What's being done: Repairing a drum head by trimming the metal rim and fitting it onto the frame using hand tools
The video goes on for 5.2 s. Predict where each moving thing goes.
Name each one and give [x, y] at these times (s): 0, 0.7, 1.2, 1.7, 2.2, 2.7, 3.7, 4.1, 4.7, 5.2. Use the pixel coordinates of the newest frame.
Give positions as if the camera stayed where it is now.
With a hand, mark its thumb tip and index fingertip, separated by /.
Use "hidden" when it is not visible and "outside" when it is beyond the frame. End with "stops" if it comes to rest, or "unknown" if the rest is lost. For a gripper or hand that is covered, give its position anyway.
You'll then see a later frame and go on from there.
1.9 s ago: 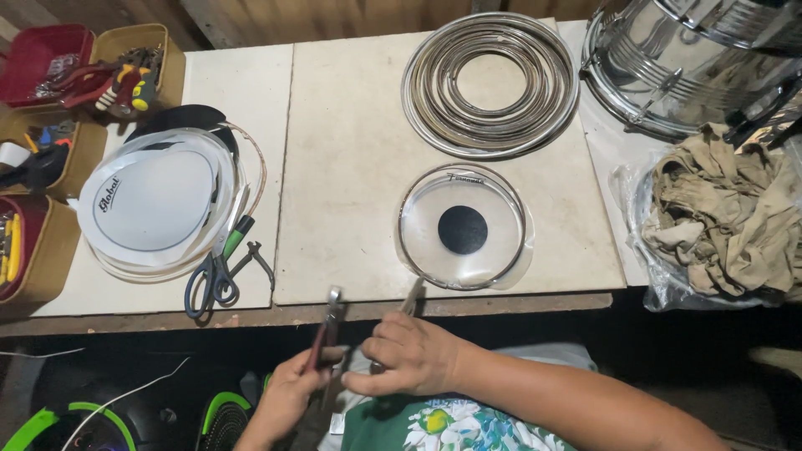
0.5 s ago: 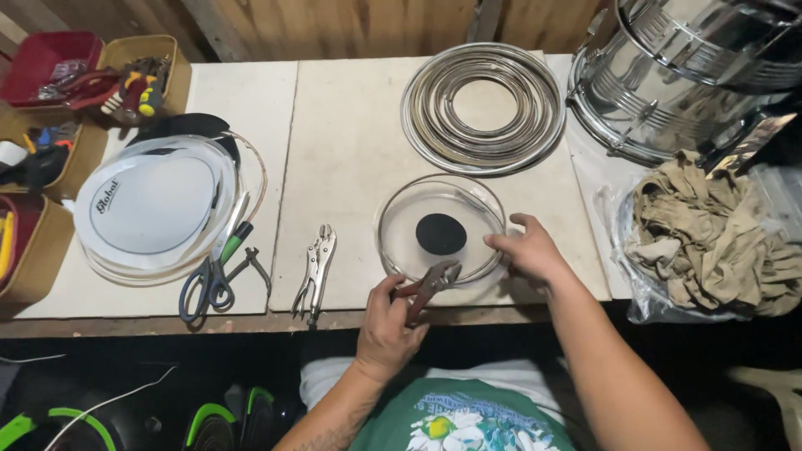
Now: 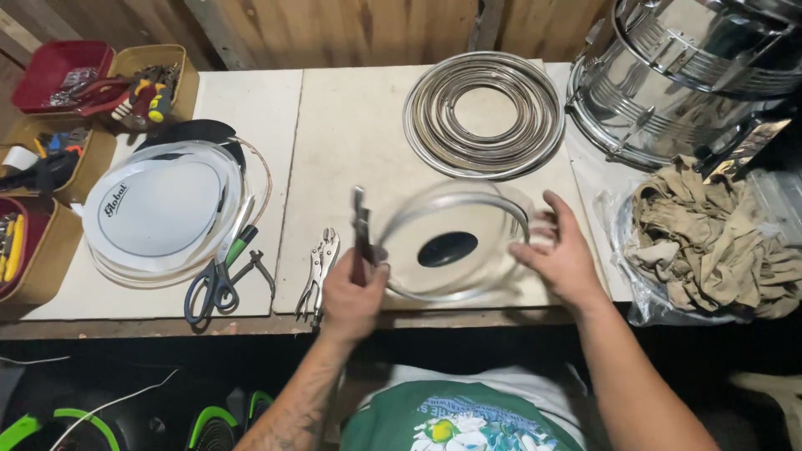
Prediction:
clear drum head with black dot and metal rim: [449, 247] [446, 236] [497, 223] [504, 227] [537, 231] [533, 233] [527, 247] [528, 248] [527, 249] [521, 254]
red-handled pliers: [362, 238] [356, 237] [407, 298] [410, 296] [404, 304] [397, 303] [393, 307] [395, 305] stops
left hand: [388, 265]/[376, 269] [392, 263]/[369, 278] [390, 335]/[402, 322] [394, 334]/[408, 307] [380, 333]/[407, 312] [376, 333]/[402, 310] [367, 332]/[382, 325] [367, 331]/[382, 324] [373, 335]/[378, 329] [382, 334]/[395, 316]
right hand: [507, 242]/[543, 195] [508, 218]/[518, 196] [563, 222]/[581, 201] [570, 242]/[594, 216] [640, 248]/[644, 231] [640, 254]/[643, 238] [639, 280]/[658, 241] [642, 287]/[665, 245] [630, 293]/[658, 252] [616, 297]/[647, 259]

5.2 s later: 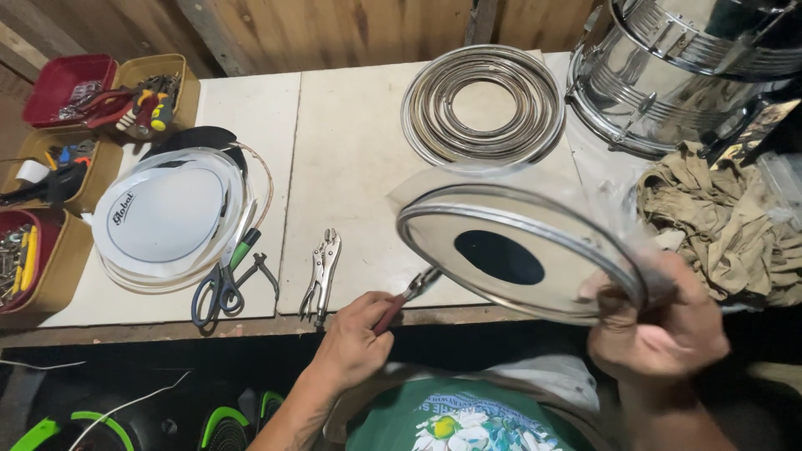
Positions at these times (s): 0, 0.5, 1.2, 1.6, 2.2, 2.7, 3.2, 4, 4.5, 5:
clear drum head with black dot and metal rim: [511, 249] [498, 245] [480, 254] [470, 255] [456, 256] [446, 268] [427, 297] [444, 289] [489, 265] [456, 255]
red-handled pliers: [400, 303] [396, 309] [404, 300] [405, 296] [406, 297] [365, 293] [335, 305] [362, 309] [367, 305] [377, 327]
left hand: [383, 333]/[396, 315] [380, 351]/[394, 321] [388, 346]/[384, 346] [388, 340]/[385, 340] [392, 335]/[394, 331] [367, 340]/[376, 321] [352, 318]/[357, 319] [391, 327]/[389, 332] [376, 341]/[379, 334] [381, 362]/[384, 352]
right hand: [610, 291]/[642, 251] [580, 290]/[617, 264] [550, 308]/[584, 278] [536, 317]/[564, 285] [516, 312]/[537, 279] [510, 311]/[523, 291] [451, 351]/[437, 336] [495, 336]/[486, 342] [545, 242]/[547, 227] [441, 201]/[440, 187]

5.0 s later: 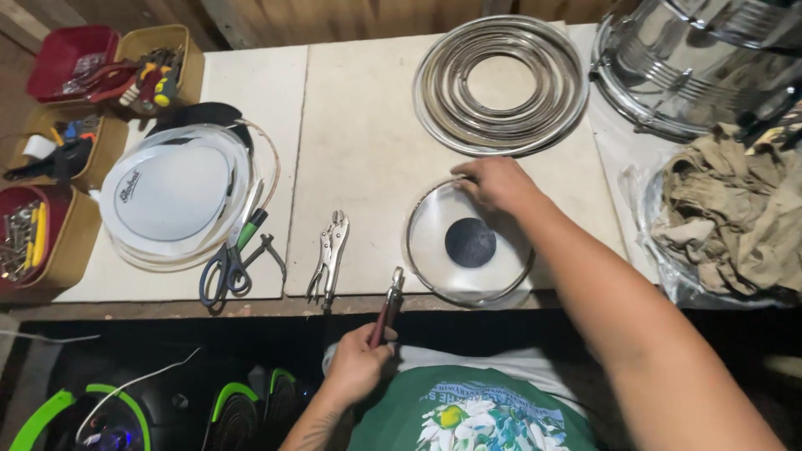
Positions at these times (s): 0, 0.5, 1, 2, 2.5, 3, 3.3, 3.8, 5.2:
red-handled pliers: [387, 313] [398, 319] [406, 321] [415, 329] [415, 330] [418, 328] [421, 327] [415, 326] [422, 329]
left hand: [390, 349]/[394, 339] [388, 357]/[400, 350] [396, 360]/[410, 347] [396, 366]/[407, 354] [395, 363]/[393, 361] [399, 362]/[396, 360] [398, 361]/[400, 357] [401, 363]/[414, 351] [407, 363]/[421, 352]
right hand: [456, 185]/[455, 171] [499, 221]/[533, 203] [515, 201]/[521, 187] [513, 207]/[513, 196] [512, 206]/[516, 194] stops

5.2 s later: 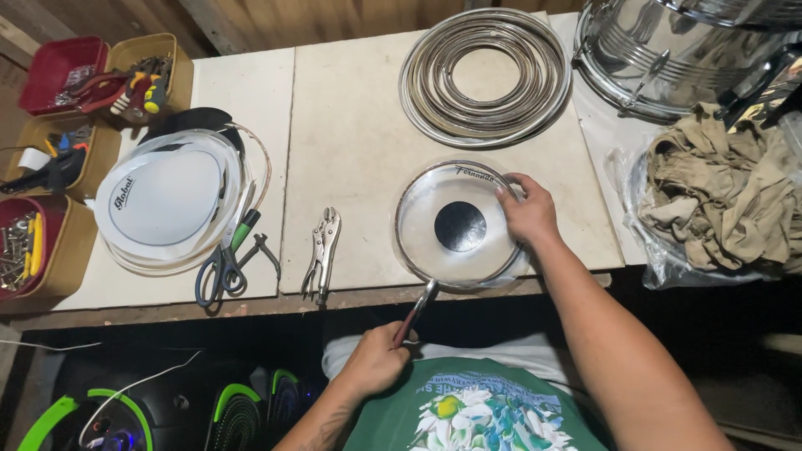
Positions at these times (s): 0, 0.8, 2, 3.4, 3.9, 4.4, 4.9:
clear drum head with black dot and metal rim: [460, 225] [478, 206] [469, 202] [473, 200] [477, 193] stops
left hand: [399, 352]/[414, 341] [397, 358]/[417, 327] [408, 339]/[415, 322] [428, 319]/[430, 281] [427, 330]/[431, 290] [417, 344]/[423, 327] [414, 342]/[418, 324]
right hand: [499, 190]/[505, 179] [530, 158]/[535, 134] [515, 140]/[517, 116] [520, 138]/[523, 113] [528, 134]/[529, 112] [533, 133]/[540, 107] [534, 132]/[542, 105]

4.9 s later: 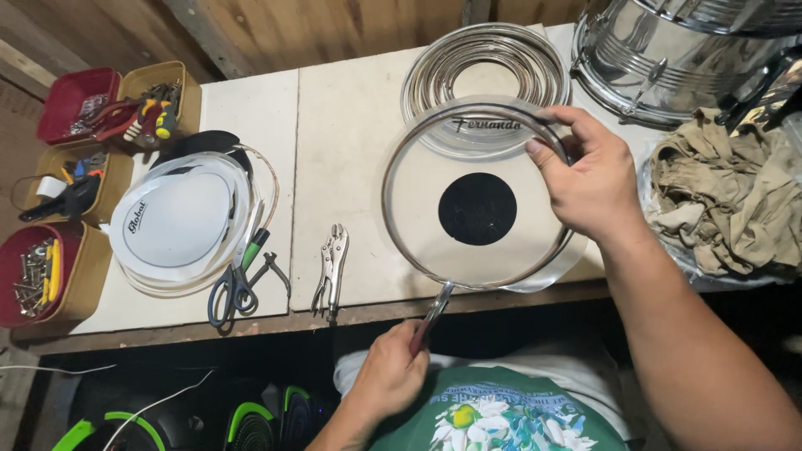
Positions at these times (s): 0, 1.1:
clear drum head with black dot and metal rim: [477, 200] [487, 225]
red-handled pliers: [430, 321] [369, 237]
left hand: [423, 353]/[426, 335] [382, 274]/[357, 247]
right hand: [532, 144]/[538, 118] [519, 200]/[535, 181]

